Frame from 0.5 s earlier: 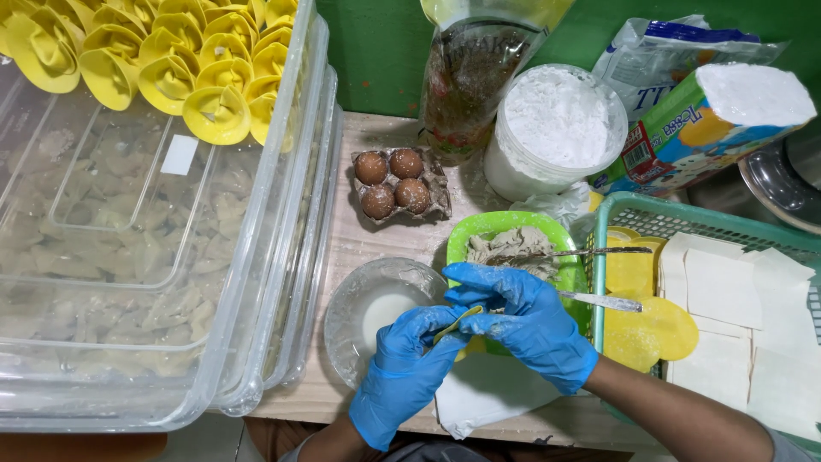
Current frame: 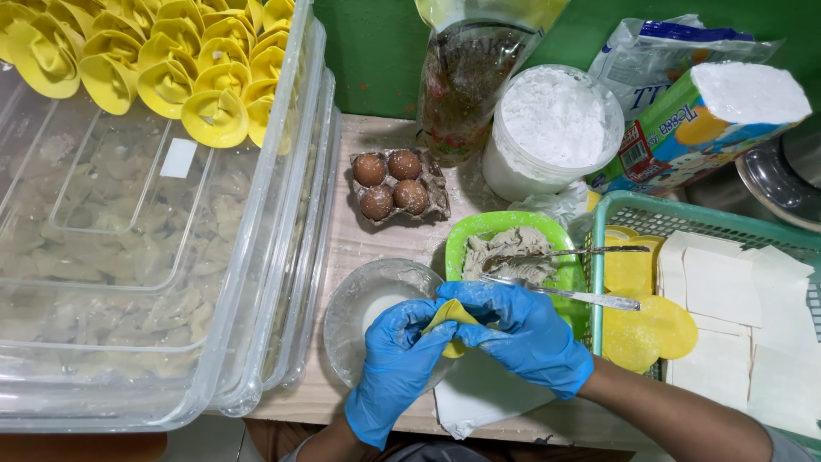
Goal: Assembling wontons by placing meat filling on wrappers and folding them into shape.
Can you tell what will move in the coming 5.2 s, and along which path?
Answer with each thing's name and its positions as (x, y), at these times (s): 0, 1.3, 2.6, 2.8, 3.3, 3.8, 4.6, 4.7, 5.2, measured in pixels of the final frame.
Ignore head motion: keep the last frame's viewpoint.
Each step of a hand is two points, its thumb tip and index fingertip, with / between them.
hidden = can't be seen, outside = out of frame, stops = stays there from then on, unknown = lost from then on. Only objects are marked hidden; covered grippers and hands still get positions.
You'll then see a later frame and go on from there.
yellow wonton wrapper with filling: (452, 321) (445, 326) (448, 310) (447, 312) (450, 322) (407, 277) stops
left hand: (451, 325)/(450, 310) (441, 323)/(446, 301) (438, 306)/(450, 282) (440, 305)/(448, 279) (446, 307)/(451, 286) (392, 256)/(404, 234) (389, 258)/(399, 233) stops
right hand: (459, 335)/(446, 295) (468, 324)/(454, 299) (466, 316)/(465, 295) (465, 313)/(466, 289) (464, 313)/(465, 290) (434, 303)/(416, 282) (444, 318)/(430, 319) (444, 331)/(427, 338) (446, 368)/(444, 350)

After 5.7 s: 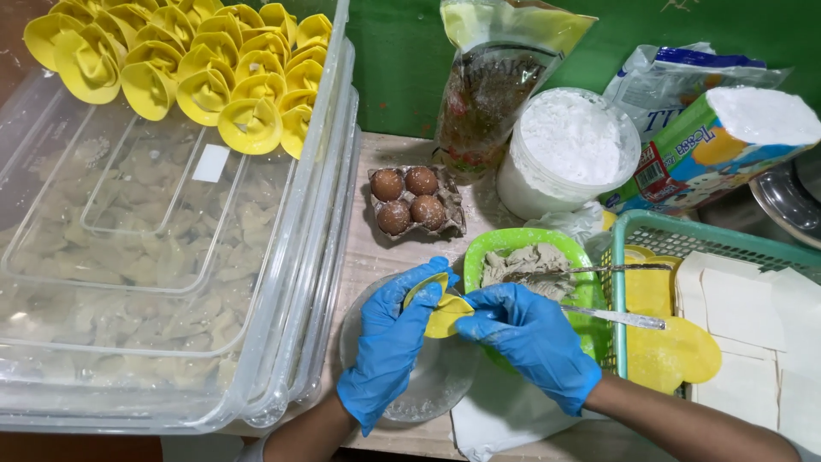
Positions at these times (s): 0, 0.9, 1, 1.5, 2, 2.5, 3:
yellow wonton wrapper with filling: (443, 311) (457, 327) (458, 327) (460, 329) (459, 326) (451, 325) (451, 332)
left hand: (436, 293)/(439, 264) (455, 312)/(457, 284) (454, 313)/(458, 285) (454, 312)/(463, 302) (459, 312)/(457, 286) (463, 328)/(468, 298) (466, 328)/(477, 306)
right hand: (464, 325)/(465, 305) (479, 322)/(475, 301) (480, 321)/(474, 300) (482, 324)/(468, 292) (481, 306)/(461, 298) (486, 313)/(487, 323) (473, 323)/(478, 322)

